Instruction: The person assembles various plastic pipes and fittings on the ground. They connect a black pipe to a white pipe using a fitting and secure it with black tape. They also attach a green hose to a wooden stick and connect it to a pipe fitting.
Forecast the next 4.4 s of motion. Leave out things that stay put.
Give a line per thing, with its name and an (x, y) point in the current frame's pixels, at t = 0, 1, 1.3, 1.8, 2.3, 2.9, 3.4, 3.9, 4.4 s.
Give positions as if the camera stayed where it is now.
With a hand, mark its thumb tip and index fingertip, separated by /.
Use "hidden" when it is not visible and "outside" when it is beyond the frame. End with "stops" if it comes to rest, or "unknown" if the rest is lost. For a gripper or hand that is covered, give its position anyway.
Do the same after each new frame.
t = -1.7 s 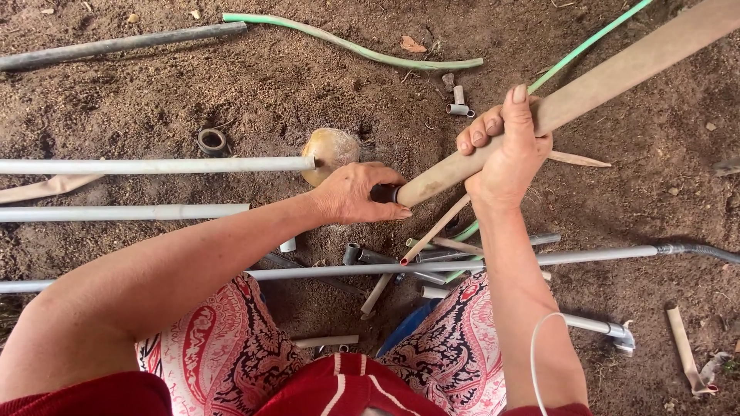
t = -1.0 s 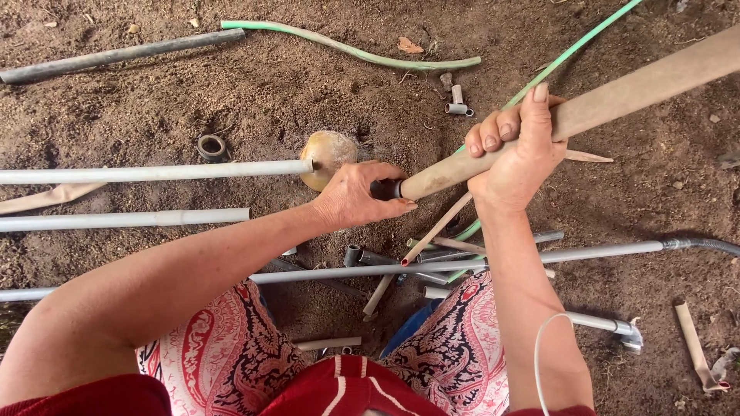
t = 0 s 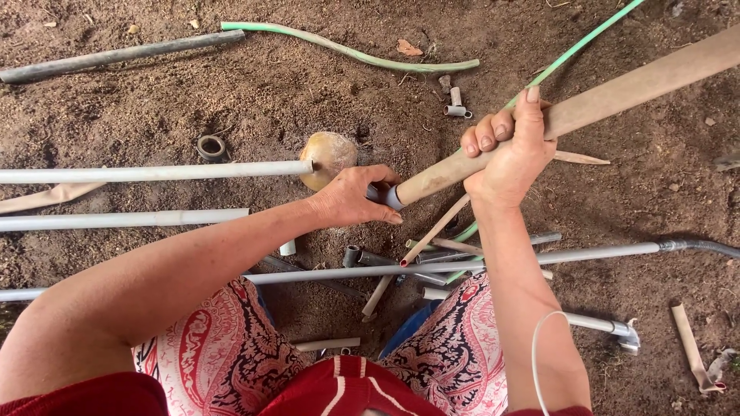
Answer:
tan hose with greenish pipe and elbow ends: (584, 110) (585, 113) (587, 116) (588, 112) (537, 81) (597, 112) (601, 138) (551, 89) (534, 53)
left hand: (401, 220)/(400, 185) (405, 208)/(404, 183) (407, 204)/(404, 181) (410, 204)/(406, 177) (380, 237)/(367, 217) (363, 231)/(359, 219) (373, 238)/(375, 223) (339, 233)/(353, 195) (349, 202)/(349, 177)
right hand: (536, 95)/(528, 123) (545, 97)/(533, 126) (551, 95)/(535, 126) (540, 93)/(527, 121) (415, 127)/(422, 125) (577, 86)/(581, 81) (554, 112)/(579, 102) (492, 92)/(505, 85) (438, 90)/(455, 89)

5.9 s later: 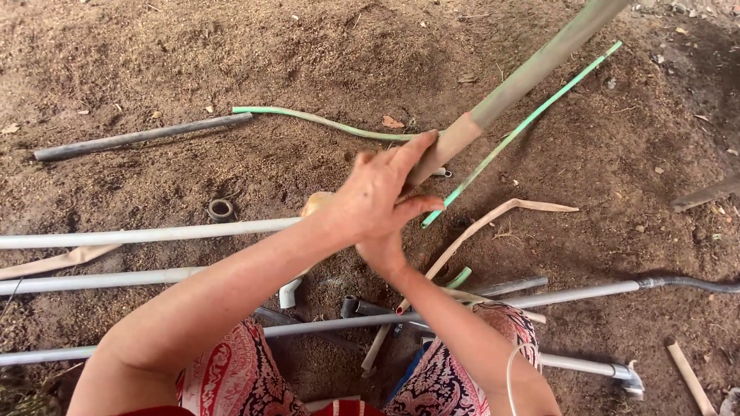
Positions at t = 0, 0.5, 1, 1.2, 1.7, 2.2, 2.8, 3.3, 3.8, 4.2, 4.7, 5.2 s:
tan hose with greenish pipe and elbow ends: (462, 132) (297, 183) (277, 212) (277, 224) (271, 215) (275, 228) (276, 230) (290, 226) (331, 226) (386, 203) (469, 184) (532, 199)
left hand: (437, 191)/(431, 133) (271, 201)/(282, 170) (263, 232)/(267, 203) (281, 235)/(285, 217) (276, 224)/(272, 213) (288, 243)/(282, 229) (297, 252)/(286, 242) (302, 240)/(289, 233) (331, 263)/(321, 233) (312, 269)/(315, 248) (332, 241)/(330, 228) (299, 247)/(297, 232)
right hand: (351, 198)/(358, 196) (461, 146)/(451, 145) (435, 147)/(426, 161) (407, 165)/(403, 173) (534, 150)/(499, 156) (512, 139)/(501, 162) (520, 138)/(514, 155) (520, 137)/(506, 147) (385, 174)/(385, 182) (439, 154)/(440, 147) (463, 155)/(477, 147) (582, 148)/(592, 146)

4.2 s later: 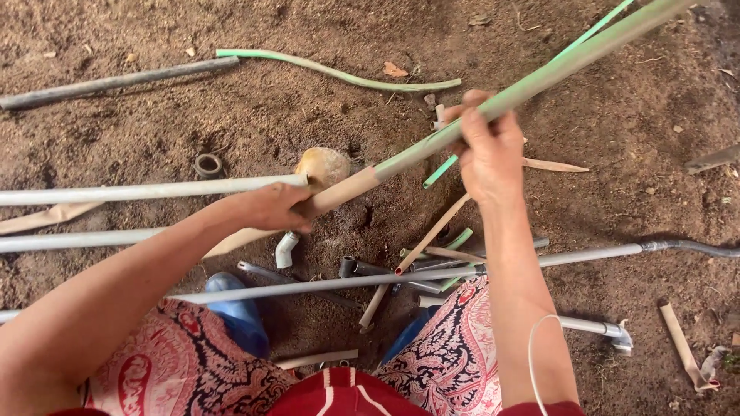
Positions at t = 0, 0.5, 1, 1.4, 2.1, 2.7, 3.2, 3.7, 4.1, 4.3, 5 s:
tan hose with greenish pipe and elbow ends: (399, 163) (500, 143) (574, 163) (581, 124) (568, 82) (554, 81) (516, 92) (518, 117) (513, 119) (510, 123) (522, 114)
long pale gray PVC pipe: (153, 191) (153, 191) (151, 194) (151, 199) (158, 201) (145, 199) (146, 199) (149, 206) (152, 205) (152, 209) (154, 215)
left hand: (316, 232)/(318, 210) (337, 203)/(335, 189) (302, 208)/(300, 191) (300, 213)/(298, 198) (301, 215)/(298, 196) (298, 209)/(294, 191) (309, 219)/(305, 194) (325, 234)/(328, 213) (317, 223)/(318, 200) (314, 221)/(310, 186) (301, 227)/(301, 210)
right hand: (465, 107)/(466, 98) (496, 108)/(514, 99) (649, 101)/(662, 99) (552, 91)/(579, 87) (494, 94)/(512, 88) (462, 112)/(476, 112) (440, 125)/(446, 129) (455, 117)/(457, 127) (416, 139)/(428, 138) (414, 143)/(427, 147) (440, 139)/(453, 140)

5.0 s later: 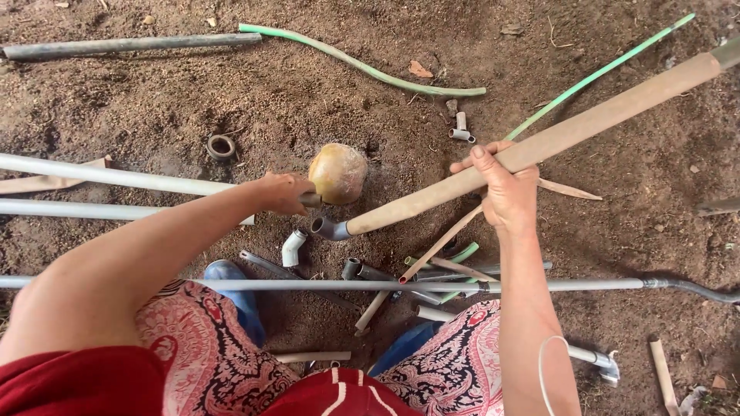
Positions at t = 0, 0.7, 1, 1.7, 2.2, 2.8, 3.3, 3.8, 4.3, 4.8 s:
tan hose with greenish pipe and elbow ends: (567, 134) (550, 148) (553, 147) (536, 158) (506, 174) (457, 169) (491, 174) (487, 191) (453, 196) (441, 199)
long pale gray PVC pipe: (160, 183) (136, 200) (141, 198) (143, 200) (141, 201) (146, 205) (145, 206) (147, 210) (158, 219) (165, 217)
left hand: (308, 212)/(310, 194) (327, 233)/(330, 215) (329, 244)/(326, 214) (326, 252)/(325, 226) (321, 257)/(321, 236) (315, 259)/(312, 239) (312, 262)/(312, 244) (315, 270)/(313, 249) (310, 280)/(305, 265) (281, 271)/(276, 255)
right hand: (474, 146)/(487, 149) (514, 133)/(523, 140) (513, 134)/(526, 142) (499, 147)/(493, 161) (463, 174)/(465, 178) (334, 240)/(345, 230) (339, 244)/(349, 229) (348, 242)/(355, 230) (336, 249)/(347, 234) (336, 248)/(346, 236)

